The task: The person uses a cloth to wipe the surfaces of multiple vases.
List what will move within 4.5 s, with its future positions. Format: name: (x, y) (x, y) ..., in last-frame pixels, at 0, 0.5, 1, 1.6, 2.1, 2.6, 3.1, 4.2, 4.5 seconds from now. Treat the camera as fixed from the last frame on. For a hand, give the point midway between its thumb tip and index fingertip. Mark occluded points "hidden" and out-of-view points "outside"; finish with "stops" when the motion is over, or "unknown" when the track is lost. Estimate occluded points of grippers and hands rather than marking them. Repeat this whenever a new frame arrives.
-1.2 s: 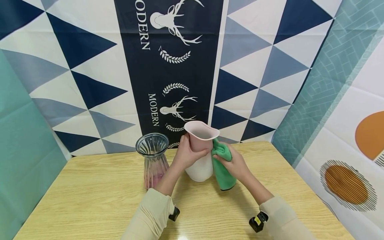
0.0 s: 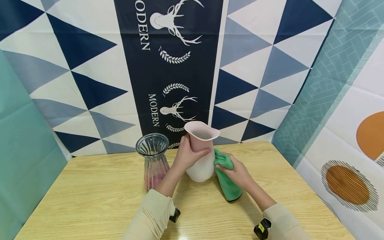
green cloth: (227, 175) (224, 164) (223, 157) (224, 160) (225, 168) (227, 175) (227, 175) (223, 160) (223, 163)
right hand: (224, 159) (224, 147) (222, 140) (222, 143) (223, 152) (224, 159) (225, 158) (223, 142) (222, 144)

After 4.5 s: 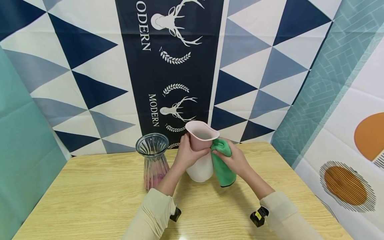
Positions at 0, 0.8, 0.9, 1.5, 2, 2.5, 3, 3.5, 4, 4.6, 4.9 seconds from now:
green cloth: (223, 163) (226, 170) (226, 172) (228, 177) (228, 172) (225, 156) (225, 159) (226, 164) (227, 171) (229, 179) (231, 184)
right hand: (221, 144) (223, 154) (223, 155) (223, 160) (226, 154) (225, 139) (222, 140) (223, 146) (224, 154) (224, 162) (224, 166)

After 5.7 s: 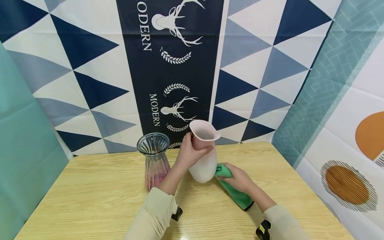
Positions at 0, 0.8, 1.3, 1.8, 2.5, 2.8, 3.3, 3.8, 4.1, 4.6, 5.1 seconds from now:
green cloth: (233, 189) (229, 160) (227, 159) (228, 166) (229, 174) (231, 178) (232, 179) (234, 185) (233, 178) (229, 163) (226, 156)
right hand: (224, 172) (228, 142) (225, 141) (225, 147) (226, 156) (225, 162) (225, 163) (225, 168) (228, 161) (230, 146) (228, 139)

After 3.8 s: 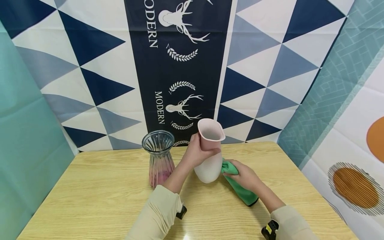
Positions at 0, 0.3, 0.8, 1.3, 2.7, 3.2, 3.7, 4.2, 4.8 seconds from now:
green cloth: (238, 185) (238, 178) (234, 163) (231, 155) (233, 166) (234, 171) (236, 175) (237, 181) (238, 186)
right hand: (230, 168) (232, 160) (235, 146) (233, 138) (230, 148) (231, 154) (231, 158) (230, 163) (229, 168)

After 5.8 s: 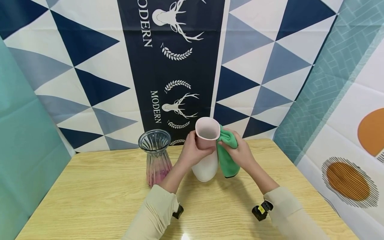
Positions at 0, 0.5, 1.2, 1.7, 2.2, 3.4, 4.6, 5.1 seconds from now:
green cloth: (228, 153) (228, 157) (230, 164) (230, 171) (232, 176) (233, 165) (230, 157) (231, 161)
right hand: (228, 136) (226, 140) (227, 146) (228, 154) (227, 160) (231, 148) (230, 139) (230, 142)

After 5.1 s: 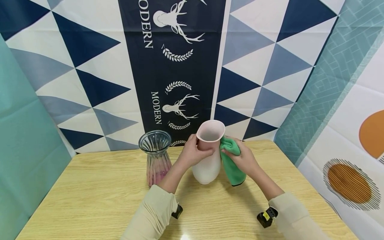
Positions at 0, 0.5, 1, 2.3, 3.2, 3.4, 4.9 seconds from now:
green cloth: (232, 162) (232, 166) (233, 173) (234, 180) (235, 169) (235, 162) (231, 155)
right hand: (230, 144) (231, 149) (231, 155) (229, 162) (237, 153) (238, 146) (231, 138)

